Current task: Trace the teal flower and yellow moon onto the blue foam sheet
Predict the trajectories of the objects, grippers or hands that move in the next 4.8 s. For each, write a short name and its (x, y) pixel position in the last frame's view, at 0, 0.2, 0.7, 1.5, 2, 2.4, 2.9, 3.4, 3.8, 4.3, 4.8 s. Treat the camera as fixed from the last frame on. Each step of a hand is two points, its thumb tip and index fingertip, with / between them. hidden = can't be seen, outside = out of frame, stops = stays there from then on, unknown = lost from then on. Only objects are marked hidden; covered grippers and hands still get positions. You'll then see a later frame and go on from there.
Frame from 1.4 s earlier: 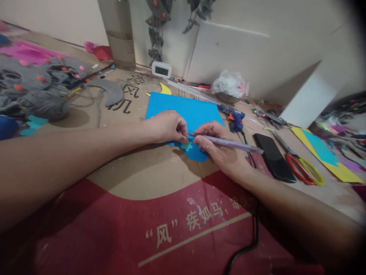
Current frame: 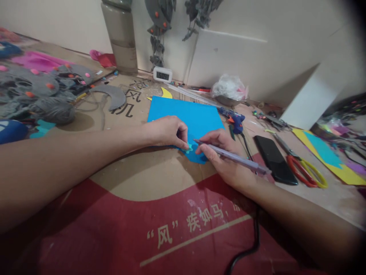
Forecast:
purple pen: (232, 156) (224, 155) (221, 152) (221, 152) (221, 152) (224, 152) (225, 149) (231, 146) (227, 149) (226, 148) (236, 141)
right hand: (199, 146)/(201, 143) (192, 150)/(196, 153) (190, 149)/(195, 156) (188, 149)/(195, 156) (190, 149)/(197, 158) (191, 149)/(197, 156) (194, 148)/(200, 156) (200, 142)/(206, 150) (195, 146)/(202, 153) (194, 146)/(201, 154) (208, 134)/(212, 144)

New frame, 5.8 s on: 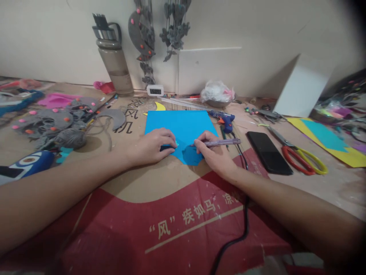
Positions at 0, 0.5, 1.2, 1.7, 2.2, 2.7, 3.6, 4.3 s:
small teal flower cutout: (176, 144) (175, 145) (172, 144) (170, 144) (180, 150) (182, 150) stops
left hand: (176, 150)/(176, 150) (174, 151)/(175, 152) (170, 150)/(172, 149) (169, 152)/(171, 150) (176, 161)/(182, 157) (177, 163)/(185, 157) stops
right hand: (194, 139)/(199, 147) (197, 135)/(201, 143) (202, 131)/(204, 137) (196, 135)/(199, 141) (196, 136)/(199, 141) (196, 135)/(199, 141) (196, 135)/(199, 141) (190, 141)/(194, 148)

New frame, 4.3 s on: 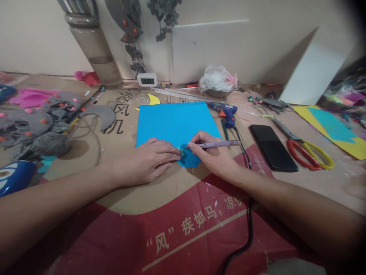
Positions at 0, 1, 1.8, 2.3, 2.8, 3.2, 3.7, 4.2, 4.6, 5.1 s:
small teal flower cutout: (181, 153) (179, 153) (180, 152) (181, 153) (182, 153) (182, 153) (182, 153) (181, 153) (181, 153) (174, 153)
left hand: (173, 165)/(183, 161) (172, 162)/(181, 161) (171, 164)/(181, 160) (172, 164)/(181, 161) (173, 164)/(181, 161) (173, 163)/(181, 162) (173, 164)/(181, 162) (173, 164)/(181, 161) (172, 164)/(181, 162) (169, 162)/(174, 160)

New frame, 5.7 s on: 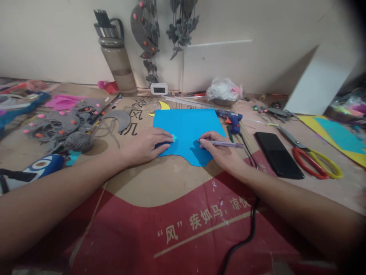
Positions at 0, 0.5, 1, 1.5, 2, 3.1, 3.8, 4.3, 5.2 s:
purple pen: (223, 144) (225, 128) (213, 124) stops
small teal flower cutout: (174, 138) (177, 144) (180, 150) (180, 151) (181, 151) (175, 152) (182, 151) stops
left hand: (170, 147)/(175, 143) (173, 151)/(178, 149) (172, 142)/(177, 144) (175, 155)/(179, 155) (173, 150)/(179, 149) (171, 154)/(174, 154) (174, 159)/(179, 155) (167, 136)/(171, 140) (176, 156)/(181, 153)
right hand: (200, 139)/(200, 142) (203, 125)/(203, 129) (194, 121)/(194, 125) (194, 121)/(195, 125) stops

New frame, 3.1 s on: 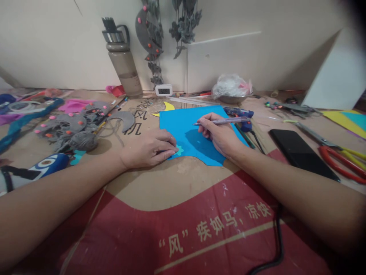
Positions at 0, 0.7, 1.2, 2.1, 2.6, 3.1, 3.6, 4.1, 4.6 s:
small teal flower cutout: (179, 150) (187, 150) stops
left hand: (175, 153)/(179, 154) (179, 158)/(184, 154) (170, 133)/(175, 138) (180, 155)/(186, 152) (180, 155)/(186, 152) (180, 156)/(186, 151) (180, 156)/(185, 152) (181, 157)/(186, 152) (181, 157)/(188, 149)

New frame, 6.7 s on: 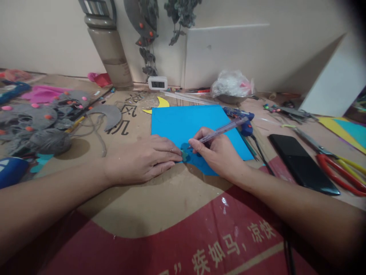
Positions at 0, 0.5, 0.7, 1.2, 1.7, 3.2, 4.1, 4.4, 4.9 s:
purple pen: (220, 132) (219, 133) (216, 134) (215, 135) (218, 132) (213, 136) stops
right hand: (188, 140)/(194, 148) (188, 141)/(193, 148) (186, 143)/(192, 149) (184, 144)/(190, 149) (187, 141)/(193, 148) (182, 145)/(189, 150) stops

